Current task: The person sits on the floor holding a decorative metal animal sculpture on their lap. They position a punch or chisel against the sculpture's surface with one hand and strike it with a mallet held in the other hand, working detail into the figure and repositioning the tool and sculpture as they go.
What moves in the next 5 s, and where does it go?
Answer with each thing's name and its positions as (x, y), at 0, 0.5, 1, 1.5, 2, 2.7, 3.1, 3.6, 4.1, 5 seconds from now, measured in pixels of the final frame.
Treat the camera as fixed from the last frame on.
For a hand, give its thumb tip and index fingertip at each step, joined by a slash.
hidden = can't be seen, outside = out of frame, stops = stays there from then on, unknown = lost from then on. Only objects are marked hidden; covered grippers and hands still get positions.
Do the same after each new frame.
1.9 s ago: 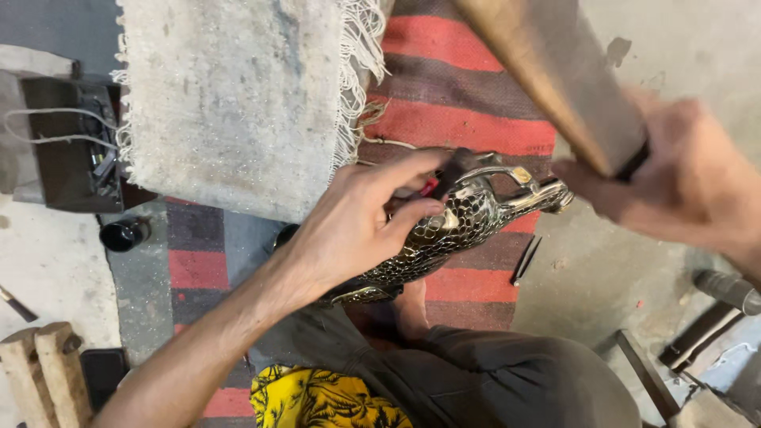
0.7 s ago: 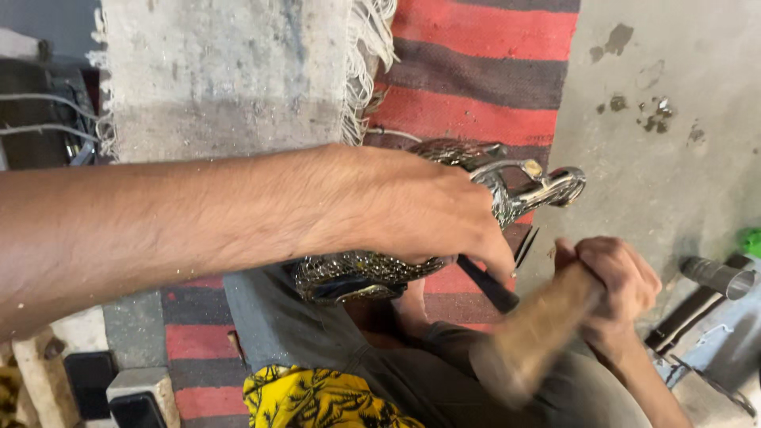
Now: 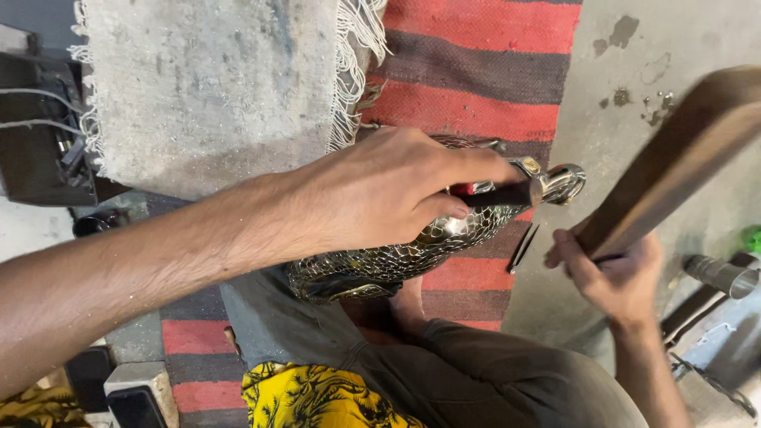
wooden mallet stick: (672, 160) (674, 198) (679, 166) (493, 123) (361, 60) (342, 82) (353, 58) (415, 108) (599, 70) (569, 243)
dark metal punch with red band: (499, 196) (502, 202) (492, 201) (448, 183) (388, 178) (373, 196) (391, 187) (413, 187) (439, 195) (482, 252)
patterned metal animal sculpture: (428, 232) (428, 232) (428, 232) (428, 232) (428, 232) (428, 232) (428, 232) (428, 232) (428, 232) (411, 252)
left hand: (466, 211)/(518, 176) (469, 215)/(522, 177) (458, 219)/(508, 178) (437, 206)/(449, 169) (399, 212)/(388, 169) (400, 219)/(382, 179) (405, 216)/(388, 169) (417, 218)/(411, 166) (424, 226)/(431, 181) (440, 242)/(503, 241)
right hand: (563, 232)/(569, 236) (572, 211)/(585, 225) (584, 203)/(610, 196) (581, 191)/(594, 158) (501, 132)/(484, 74) (516, 112)/(495, 16) (578, 107)/(574, 49) (564, 143)/(572, 89) (595, 166)/(619, 149) (560, 257)/(589, 255)

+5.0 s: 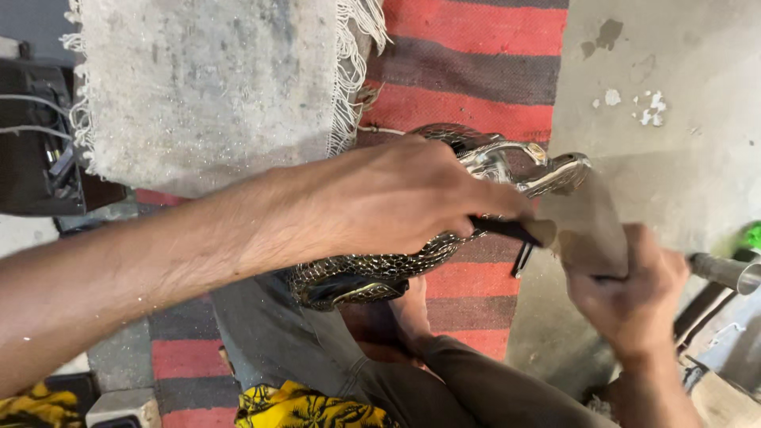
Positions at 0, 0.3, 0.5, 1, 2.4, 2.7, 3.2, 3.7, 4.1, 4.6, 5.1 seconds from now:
wooden mallet stick: (589, 226) (656, 326) (609, 349) (602, 362) (611, 234) (667, 226) (697, 110) (514, 131) (721, 236) (620, 326) (578, 355)
dark metal punch with red band: (505, 228) (503, 253) (499, 271) (485, 293) (533, 247) (436, 172) (419, 184) (470, 196) (506, 231) (500, 269) (488, 295)
patterned metal animal sculpture: (428, 232) (420, 228) (421, 227) (421, 227) (439, 205) (442, 217) (447, 225) (429, 238) (430, 240) (437, 228) (437, 228)
left hand: (458, 222)/(527, 215) (459, 230)/(528, 243) (448, 225)/(493, 249) (465, 238)/(501, 257) (457, 233)/(517, 221) (438, 206)/(439, 153) (428, 212)/(419, 169) (450, 223)/(470, 178) (462, 240)/(513, 214) (451, 230)/(526, 266) (457, 257)/(505, 286)
right hand: (580, 242)/(611, 236) (572, 257)/(600, 261) (556, 255)/(571, 264) (551, 257)/(564, 259) (549, 257)/(561, 258) (601, 245)/(628, 223) (608, 166)/(608, 144) (614, 184)/(637, 158) (593, 226)/(609, 239) (551, 256)/(569, 269) (548, 252)/(559, 269)

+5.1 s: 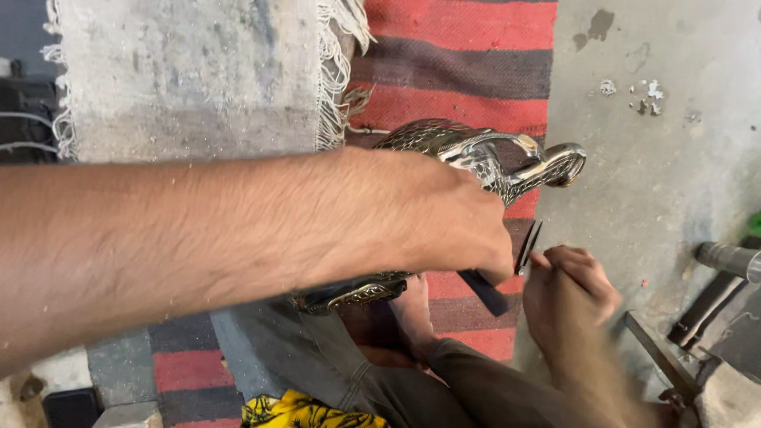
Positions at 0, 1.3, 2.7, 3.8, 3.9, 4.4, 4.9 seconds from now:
wooden mallet stick: (583, 351) (681, 260) (418, 113) (539, 172) (662, 194) (636, 352) (537, 338)
dark metal punch with red band: (484, 291) (509, 239) (408, 196) (497, 224) (510, 229) (499, 271) (485, 288)
patterned metal animal sculpture: (428, 220) (428, 220) (442, 231) (448, 247) stops
left hand: (450, 253)/(501, 281) (450, 223)/(523, 222) (420, 212)/(402, 183) (476, 236)/(516, 204) (466, 234)/(518, 211) (450, 241)/(510, 264) (444, 255)/(469, 271)
right hand: (548, 245)/(560, 262) (561, 232)/(570, 250) (600, 166)/(606, 112) (596, 218)/(624, 224) (589, 233)/(608, 237) (545, 250)/(582, 264) (528, 242)/(551, 259)

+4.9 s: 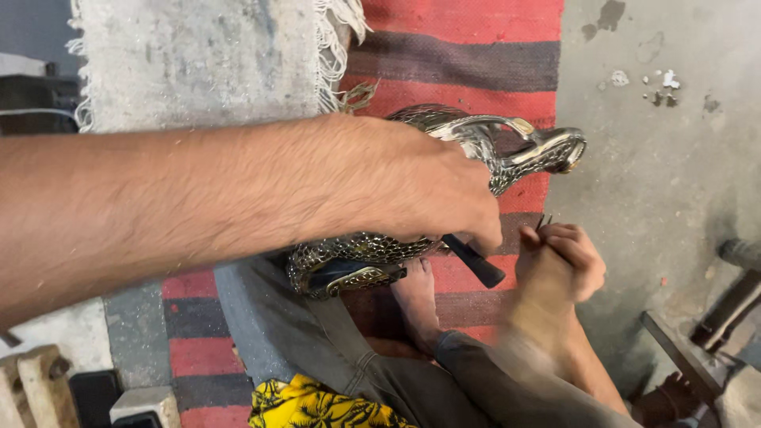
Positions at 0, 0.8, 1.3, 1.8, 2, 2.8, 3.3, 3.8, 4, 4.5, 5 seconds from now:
wooden mallet stick: (535, 321) (634, 216) (601, 222) (581, 121) (652, 79) (414, 126) (681, 75) (563, 225) (549, 204) (625, 172) (677, 198)
dark metal punch with red band: (473, 262) (505, 225) (504, 214) (448, 155) (408, 167) (419, 177) (483, 185) (501, 222) (503, 222) (521, 197) (516, 199)
left hand: (432, 230)/(458, 246) (457, 225)/(507, 213) (462, 209)/(518, 192) (439, 187)/(451, 136) (422, 191)/(410, 153) (427, 189)/(424, 174) (454, 206)/(479, 167) (452, 216)/(504, 212) (465, 217)/(527, 205) (490, 212)/(548, 184) (463, 204)/(514, 185)
right hand: (527, 226)/(549, 241) (546, 232)/(551, 243) (554, 223)/(581, 215) (600, 197)/(641, 183) (604, 178)/(635, 141) (603, 145)/(588, 78) (611, 177)/(648, 160) (542, 229)/(560, 232) (526, 232)/(547, 240) (549, 224)/(565, 227) (560, 206)/(581, 215)

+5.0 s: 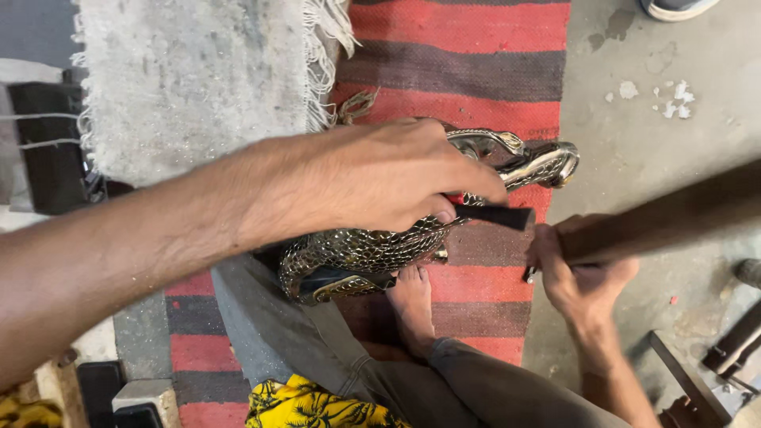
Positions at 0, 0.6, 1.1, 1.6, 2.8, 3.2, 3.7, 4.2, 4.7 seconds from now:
wooden mallet stick: (666, 218) (581, 74) (437, 134) (358, 119) (663, 44) (704, 125) (683, 190) (537, 140) (445, 109)
dark metal punch with red band: (493, 215) (450, 171) (411, 182) (372, 191) (463, 178) (496, 152) (512, 191) (473, 159) (413, 164)
patterned metal animal sculpture: (414, 226) (414, 226) (414, 226) (414, 226) (414, 226) (429, 205) (426, 198) (433, 196) (433, 196)
left hand: (441, 218)/(493, 202) (429, 202)/(442, 161) (410, 206)/(403, 173) (403, 205)/(374, 183) (441, 203)/(457, 166) (449, 181)/(496, 146) (459, 199)/(515, 178) (456, 181)/(488, 142) (419, 181)/(405, 152)
right hand: (548, 221)/(569, 231) (603, 164)/(627, 134) (573, 150)/(597, 96) (566, 136)/(562, 81) (599, 152)/(647, 137) (570, 207)/(597, 194) (567, 213)/(588, 206) (578, 174)/(605, 169) (598, 118)/(614, 64)

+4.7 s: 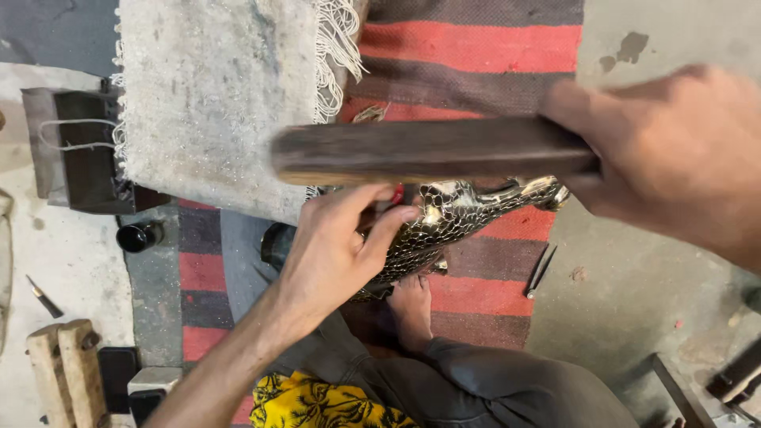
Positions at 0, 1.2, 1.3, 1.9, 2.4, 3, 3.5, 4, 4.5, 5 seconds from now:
wooden mallet stick: (434, 150) (277, 120) (331, 154) (394, 97) (579, 92) (612, 205) (554, 208) (516, 91) (552, 34) (373, 124)
dark metal punch with red band: (404, 196) (369, 201) (370, 201) (412, 172) (432, 144) (492, 213) (485, 206) (451, 158) (400, 150) (383, 178)
left hand: (408, 211)/(398, 185) (394, 212)/(368, 191) (396, 213)/(372, 194) (416, 201)/(415, 150) (428, 183)/(447, 129) (455, 221)/(522, 199) (454, 214)/(505, 192) (426, 190)/(445, 156) (406, 187)/(394, 142) (400, 198)/(383, 168)
right hand: (563, 165)/(574, 123) (512, 162)/(503, 95) (524, 170)/(501, 107) (565, 150)/(572, 97) (575, 191)/(601, 168) (543, 231)/(551, 235) (538, 219)/(569, 228) (567, 164)/(608, 149) (522, 122)/(534, 45) (512, 135)/(493, 68)

